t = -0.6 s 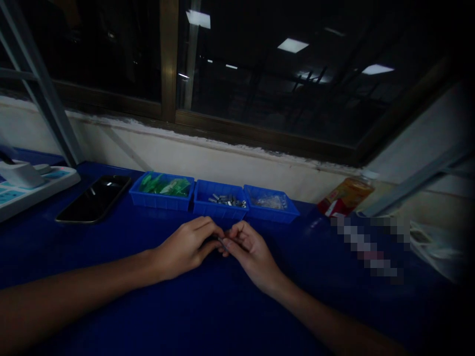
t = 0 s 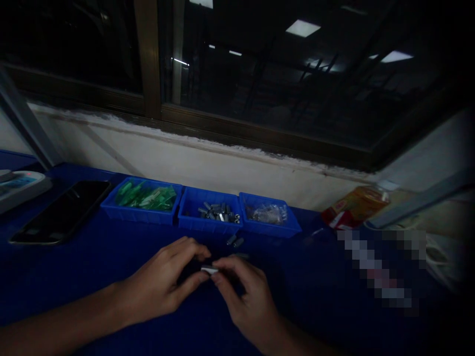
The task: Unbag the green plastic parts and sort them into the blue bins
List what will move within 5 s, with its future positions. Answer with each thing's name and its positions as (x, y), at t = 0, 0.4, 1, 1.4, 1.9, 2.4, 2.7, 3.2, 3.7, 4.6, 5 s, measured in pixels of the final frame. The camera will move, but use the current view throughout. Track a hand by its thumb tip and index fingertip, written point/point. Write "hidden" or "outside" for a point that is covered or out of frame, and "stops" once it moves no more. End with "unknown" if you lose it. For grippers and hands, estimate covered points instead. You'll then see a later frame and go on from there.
small silver metal sleeve: (210, 270) (210, 265) (243, 210) (235, 211) hidden hidden hidden hidden hidden hidden hidden
small silver metal sleeve: (242, 256) (242, 256) (242, 256) (242, 256) (242, 256) (242, 256) (232, 257) (214, 259) (222, 258) (231, 232) (235, 215)
left hand: (204, 273)/(209, 263) (200, 267)/(206, 271) (204, 276)/(212, 271) (203, 277)/(210, 277) (203, 276)/(208, 279) (203, 275)/(208, 278) (209, 270)/(214, 269) (212, 260)/(217, 259) (220, 253)/(213, 263) (218, 251)/(219, 256) (218, 260)/(225, 258)
right hand: (215, 275)/(211, 270) (216, 280)/(212, 266) (249, 212)/(243, 211) (238, 210)/(232, 214) (233, 212)/(236, 219) (247, 219)/(243, 222) (240, 270)/(226, 260) (223, 259)/(222, 254) (225, 262)/(221, 256) (240, 237)/(235, 231) (236, 212)/(238, 210)

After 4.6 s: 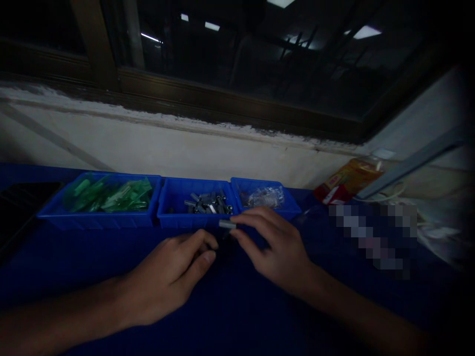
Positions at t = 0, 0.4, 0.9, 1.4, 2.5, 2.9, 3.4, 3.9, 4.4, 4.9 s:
small silver metal sleeve: (227, 224) (229, 203) (226, 201) hidden hidden hidden hidden hidden hidden hidden
small silver metal sleeve: (235, 233) (235, 233) (235, 233) (235, 233) (224, 268) (222, 264) (221, 261) (221, 267) (223, 270) (237, 209)
left hand: (213, 252)/(215, 256) (214, 263)/(222, 257) (217, 267)/(222, 270) (216, 271)/(219, 278) (214, 275)/(226, 257) (214, 264)/(220, 267) (215, 271)/(220, 264) (215, 257)/(212, 276) (216, 262)/(219, 275) (217, 270)/(226, 256)
right hand: (238, 230)/(232, 223) (230, 200)/(233, 197) (227, 198)/(231, 199) (227, 198)/(224, 200) (234, 271)/(231, 273) (228, 282)/(225, 264) (233, 262)/(228, 259) (233, 273)/(225, 266) (234, 276)/(228, 262) (245, 217)/(243, 211)

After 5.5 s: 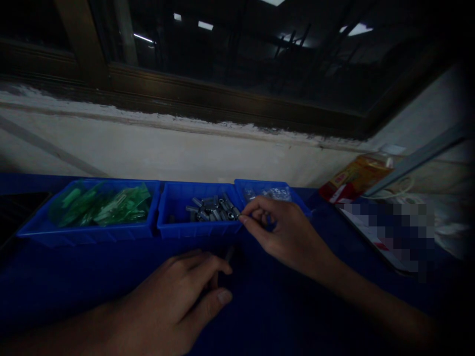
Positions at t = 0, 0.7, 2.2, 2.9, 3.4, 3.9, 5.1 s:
small silver metal sleeve: (229, 253) hidden (226, 271) (222, 269) (236, 196) hidden hidden
left hand: (227, 290)/(234, 278) (228, 288)/(234, 288) (216, 269)/(222, 277) (218, 271)/(226, 279) (223, 274)/(233, 260) (227, 285)/(235, 283) (224, 292)/(232, 294)
right hand: (243, 218)/(244, 219) (241, 271)/(224, 256) (235, 284)/(237, 269) (241, 291)/(230, 276) (245, 202)/(238, 199) (232, 193)/(228, 199) (273, 234)/(268, 228)

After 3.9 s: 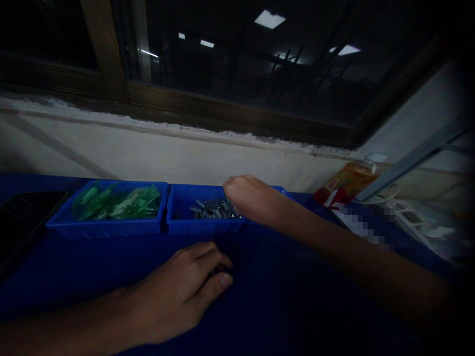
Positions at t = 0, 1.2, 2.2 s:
blue bin for metal sleeves: (204, 210) (204, 210) (221, 234)
blue bin with clear bagged parts: (269, 202) (269, 202) (278, 214)
left hand: (230, 274)/(237, 274) (227, 282)/(234, 285) (213, 251)/(208, 247)
right hand: (233, 195)/(229, 200) (271, 233)/(266, 226) (291, 219)/(288, 225)

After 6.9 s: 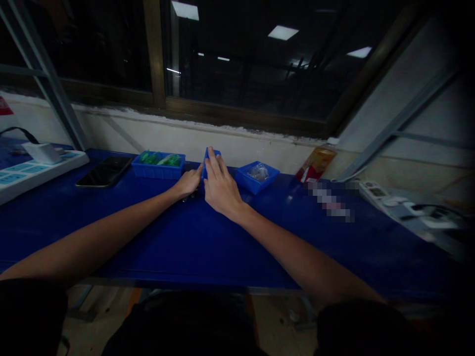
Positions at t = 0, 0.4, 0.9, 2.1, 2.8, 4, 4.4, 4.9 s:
left hand: (205, 167)/(207, 173) (207, 175)/(210, 182) (207, 179)/(209, 181) (209, 182)/(208, 185) (215, 185)/(214, 177) (215, 184)/(217, 171) (212, 180)/(212, 166) (214, 184)/(213, 177)
right hand: (209, 181)/(204, 158) (213, 182)/(208, 161) (213, 183)/(208, 161) (218, 181)/(209, 162) (225, 183)/(211, 167) (229, 182)/(216, 168) stops

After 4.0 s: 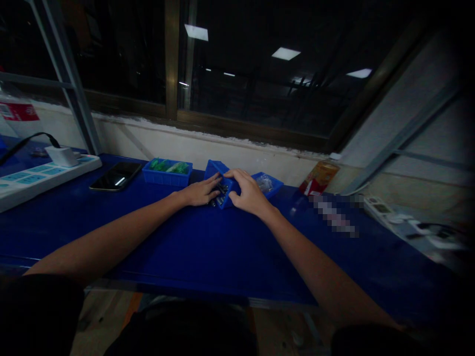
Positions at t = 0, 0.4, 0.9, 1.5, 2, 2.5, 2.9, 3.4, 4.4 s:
pile of silver metal sleeves: (219, 193) (218, 191) (218, 194) (218, 196) (218, 198) (219, 199) (219, 198) (217, 201) (221, 204)
left hand: (220, 193)/(222, 180) (218, 189)/(218, 175) (219, 193)/(218, 186) (221, 191)/(217, 182) (224, 197)/(218, 189) (223, 194)/(216, 189) (225, 198)/(225, 191) (224, 198)/(223, 195) (224, 201)/(231, 195)
right hand: (235, 192)/(223, 178) (234, 192)/(223, 178) (233, 193)/(222, 179) (233, 193)/(222, 179) (234, 193)/(224, 182) (234, 193)/(224, 182) (234, 193)/(224, 181) (233, 193)/(223, 181) (245, 187)/(229, 183)

